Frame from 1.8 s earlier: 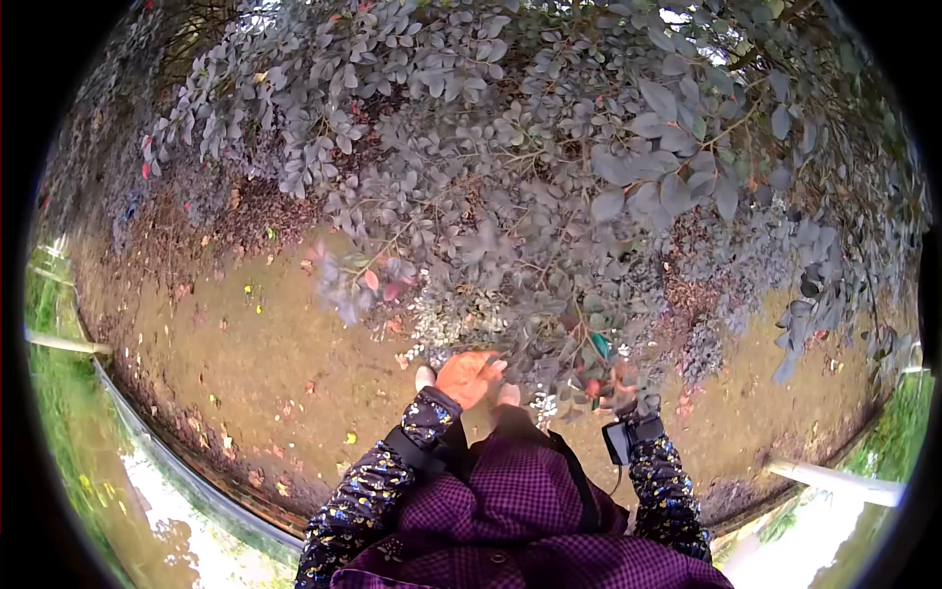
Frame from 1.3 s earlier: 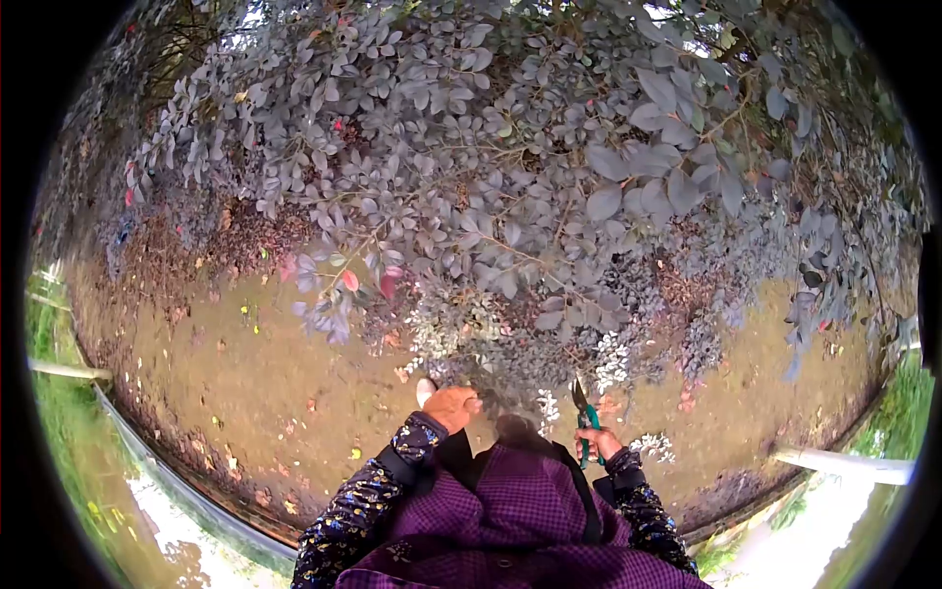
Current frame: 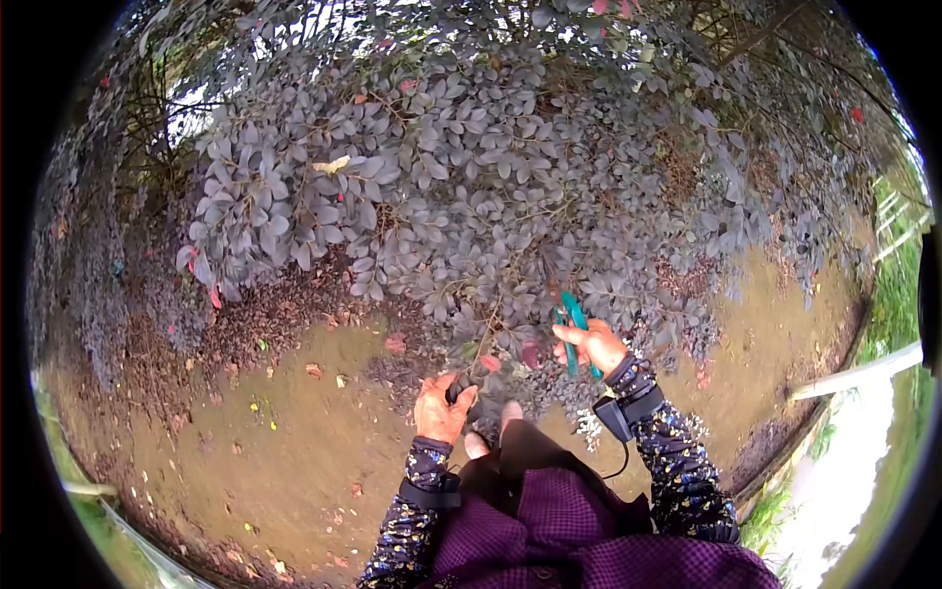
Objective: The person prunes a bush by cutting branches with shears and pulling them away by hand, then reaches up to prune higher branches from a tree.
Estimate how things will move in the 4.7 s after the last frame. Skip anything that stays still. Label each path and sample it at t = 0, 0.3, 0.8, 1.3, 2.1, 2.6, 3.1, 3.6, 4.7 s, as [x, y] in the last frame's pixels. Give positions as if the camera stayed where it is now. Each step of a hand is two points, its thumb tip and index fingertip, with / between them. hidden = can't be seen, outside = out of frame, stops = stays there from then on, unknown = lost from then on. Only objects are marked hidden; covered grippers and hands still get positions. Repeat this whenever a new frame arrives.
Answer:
teal-handled pruning shears: [570, 314] [551, 301] [543, 290] [555, 300] [513, 392] [517, 398] [508, 360] [503, 388] [551, 285]
purple sprig with pink leaves: [483, 356] [480, 363] [507, 342] [498, 339] [376, 360] hidden hidden hidden hidden
left hand: [470, 387]/[451, 374] [454, 388]/[445, 384] [451, 394]/[444, 389] [432, 386]/[426, 382] [363, 375]/[355, 373] [374, 358]/[373, 342] [379, 396]/[380, 384] [437, 432]/[429, 423] [454, 448]/[449, 443]
right hand: [559, 327]/[560, 343] [537, 307]/[544, 324] [537, 305]/[550, 315] [546, 313]/[553, 323] [505, 410]/[522, 421] [506, 415]/[521, 431] [493, 372]/[497, 386] [496, 401]/[510, 409] [547, 294]/[560, 296]

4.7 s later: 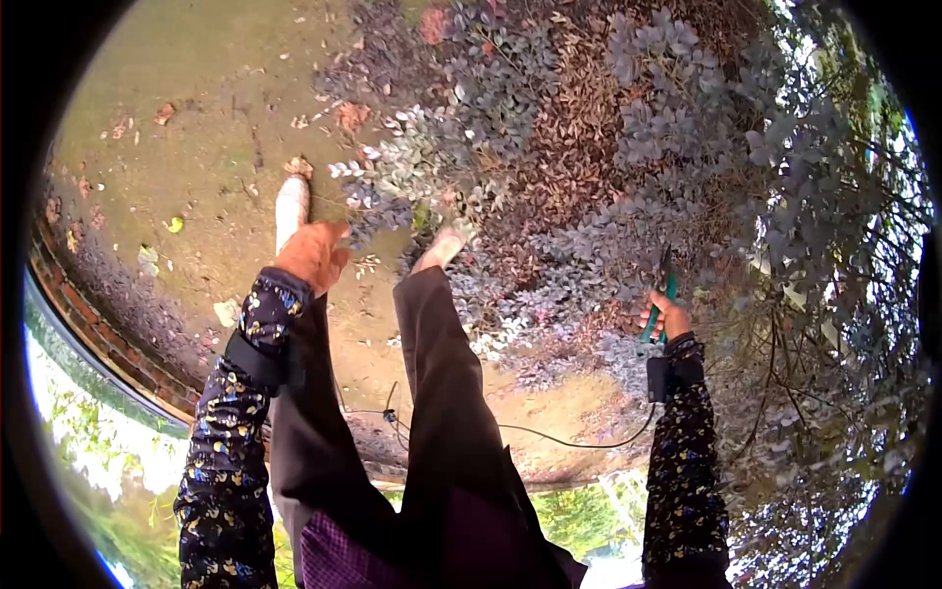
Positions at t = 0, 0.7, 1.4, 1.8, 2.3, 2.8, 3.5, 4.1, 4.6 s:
teal-handled pruning shears: [664, 287] [667, 278] [666, 284] [673, 278] [675, 278] [559, 321] [567, 377] [651, 384] [659, 393]
purple leafy sprig: hidden [615, 234] [621, 245] [621, 247] [620, 257] [498, 242] hidden hidden hidden
dark leafy sprig: hidden hidden hidden hidden hidden hidden hidden [648, 320] [647, 349]
left hand: [346, 248]/[346, 228] [577, 251]/[575, 209] [585, 248]/[585, 245] [585, 248]/[583, 246] [586, 264]/[584, 258] [478, 261]/[482, 259] [393, 230]/[410, 218] [600, 343]/[597, 307] [635, 352]/[624, 353]
right hand: [654, 286]/[646, 298] [658, 279]/[658, 290] [661, 287]/[654, 298] [669, 272]/[658, 284] [669, 271]/[662, 287] [560, 322]/[552, 339] [558, 387]/[548, 392] [644, 392]/[634, 397] [650, 403]/[639, 402]

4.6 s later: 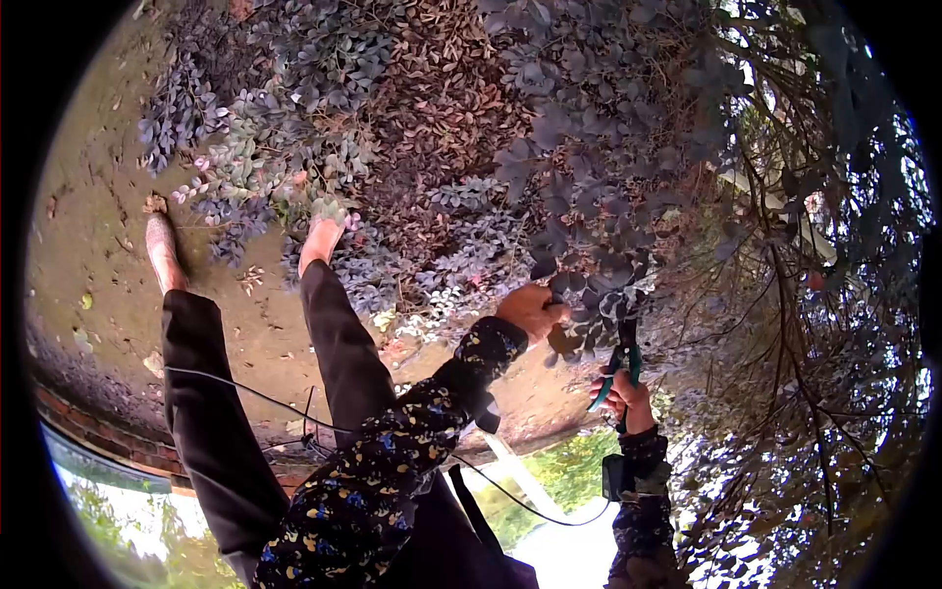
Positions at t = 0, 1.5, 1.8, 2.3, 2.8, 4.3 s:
teal-handled pruning shears: [626, 353] [415, 397] [375, 399] [386, 380] [621, 211] [520, 372]
dark leafy sprig: [586, 302] [123, 233] [72, 192] hidden hidden hidden
gray-purple leafy branch: hidden hidden hidden outside outside [466, 157]
left hand: [571, 308]/[556, 312] [108, 253]/[109, 252] [72, 222]/[75, 227] [321, 44]/outside [645, 53]/[633, 41] [373, 236]/[367, 237]
right hand: [616, 371]/[601, 370] [401, 415]/[403, 424] [357, 423]/[383, 410] [364, 400]/[375, 407] [629, 213]/[573, 210] [471, 386]/[468, 397]

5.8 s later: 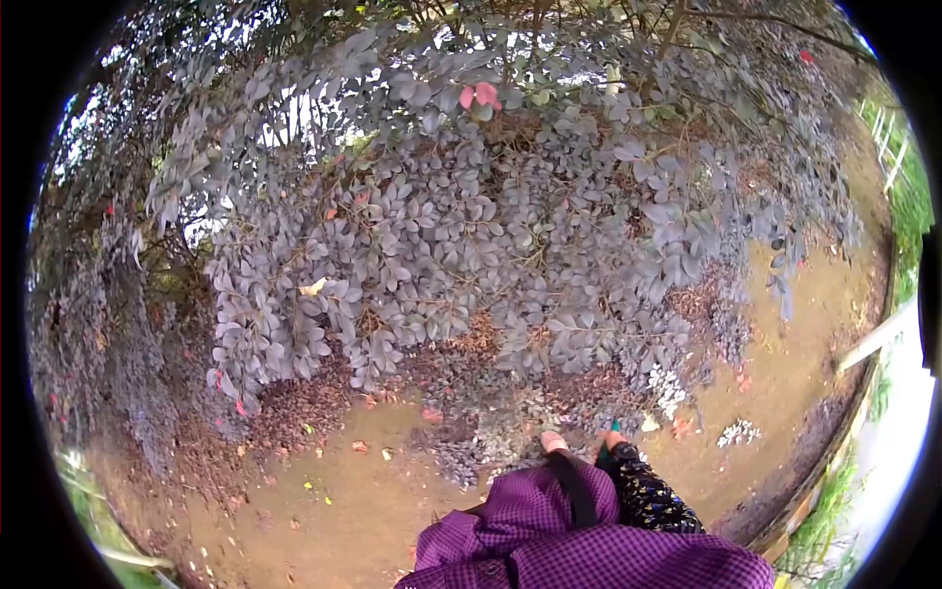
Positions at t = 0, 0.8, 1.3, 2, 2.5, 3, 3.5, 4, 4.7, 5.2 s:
teal-handled pruning shears: [615, 428] [624, 462] [617, 484] [564, 393] [566, 310] [558, 298] [565, 348] [562, 440] [576, 440] [600, 422]
small leafy twig: hidden hidden hidden [491, 324] [490, 329] [496, 334] [483, 350] [387, 447] hidden hidden
left hand: [438, 534]/[433, 534] [425, 412]/[415, 392] [449, 328]/[426, 283] [490, 358]/[489, 356] [492, 361]/[488, 357] [502, 367]/[496, 360] [477, 374]/[472, 370] [394, 450]/[397, 454] [429, 437]/[429, 426] [509, 405]/[511, 383]
right hand: [592, 435]/[591, 437] [608, 475]/[608, 467] [608, 497]/[605, 490] [561, 411]/[560, 404] [554, 310]/[553, 323] [546, 299]/[550, 311] [556, 351]/[560, 366] [563, 453]/[584, 459] [572, 452]/[591, 460] [591, 428]/[595, 439]

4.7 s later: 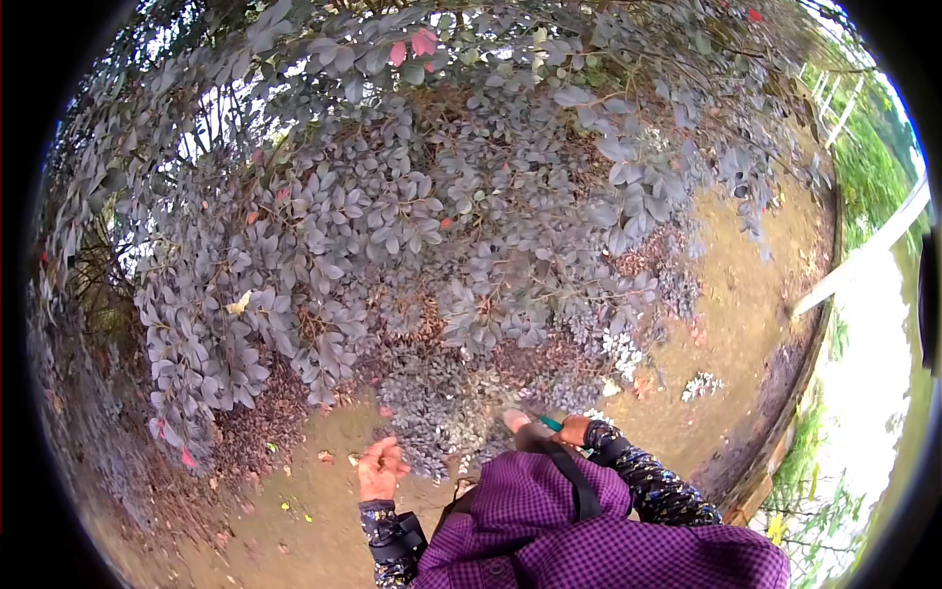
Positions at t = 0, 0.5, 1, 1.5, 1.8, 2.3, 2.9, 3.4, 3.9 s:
teal-handled pruning shears: [548, 423] [570, 400] [595, 321] [569, 274] [556, 267] [554, 265] [564, 319] [581, 430] [577, 426]
purple leafy sprig: hidden hidden [558, 272] [522, 284] [500, 280] [498, 283] [478, 321] [430, 443] hidden
left hand: [396, 448]/[392, 436] [478, 407]/[476, 383] [586, 324]/[593, 290] [538, 329]/[540, 315] [519, 327]/[523, 306] [512, 330]/[516, 310] [472, 337]/[478, 321] [426, 443]/[428, 438] [388, 421]/[373, 408]
right hand: [546, 436]/[567, 440] [561, 408]/[568, 419] [598, 334]/[593, 332] [579, 286]/[570, 292] [562, 272]/[554, 279] [549, 266]/[540, 271] [560, 327]/[556, 333] [587, 443]/[577, 448] [580, 444]/[573, 445]

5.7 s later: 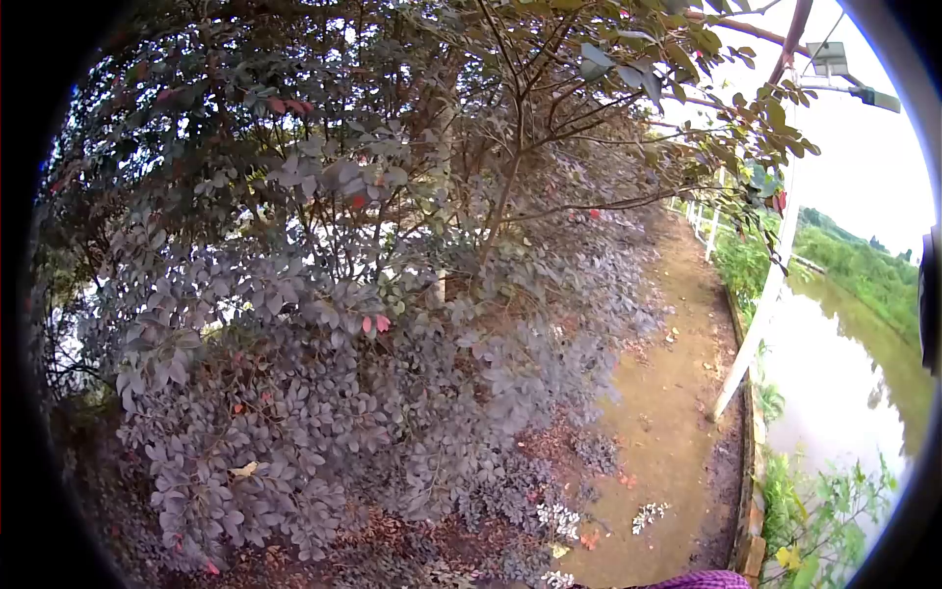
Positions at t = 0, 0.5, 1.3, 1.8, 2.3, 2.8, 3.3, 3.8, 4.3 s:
teal-handled pruning shears: hidden hidden [571, 528] [550, 545] [633, 413] [663, 233] [643, 272] [643, 279] [668, 262]
long woody branch with leaves: [648, 96] [648, 96] [648, 96] [648, 96] [648, 96] [648, 96] [592, 165] [567, 92] [586, 92]

